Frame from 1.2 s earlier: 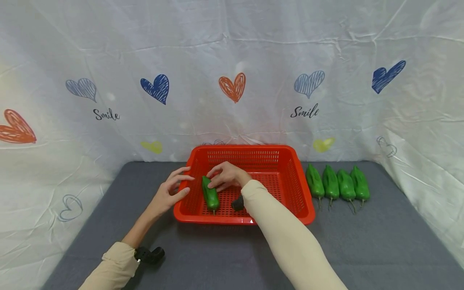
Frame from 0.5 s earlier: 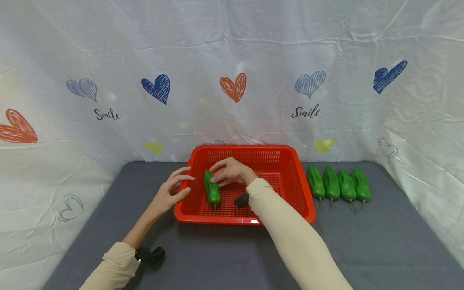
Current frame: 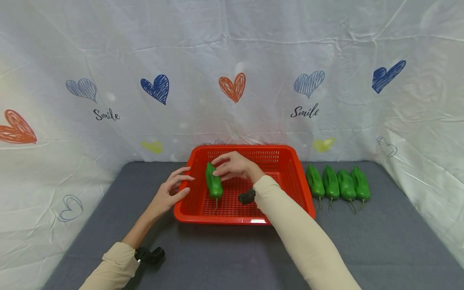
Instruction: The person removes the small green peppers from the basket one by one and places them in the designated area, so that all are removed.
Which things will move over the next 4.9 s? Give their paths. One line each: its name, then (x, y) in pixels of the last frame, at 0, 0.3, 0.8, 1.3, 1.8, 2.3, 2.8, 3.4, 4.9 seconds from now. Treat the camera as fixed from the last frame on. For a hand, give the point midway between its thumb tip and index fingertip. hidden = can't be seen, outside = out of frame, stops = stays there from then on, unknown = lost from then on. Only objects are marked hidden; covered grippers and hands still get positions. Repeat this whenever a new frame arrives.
small green pepper: (214, 183) (216, 177) (218, 170) (227, 164) (243, 164) (260, 167) (277, 167) (298, 168) (348, 186)
right hand: (211, 169) (213, 165) (216, 156) (226, 149) (242, 149) (259, 151) (278, 151) (298, 153) (350, 173)

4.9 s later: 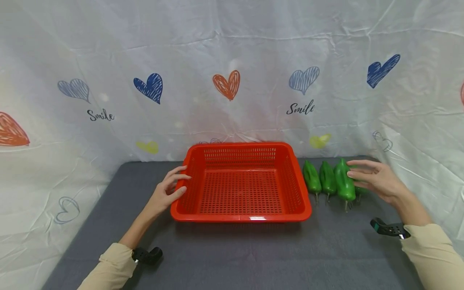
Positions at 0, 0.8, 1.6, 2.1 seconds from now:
small green pepper: (344, 182) (361, 183) (376, 177) (373, 180)
right hand: (346, 169) (363, 171) (376, 168) (372, 170)

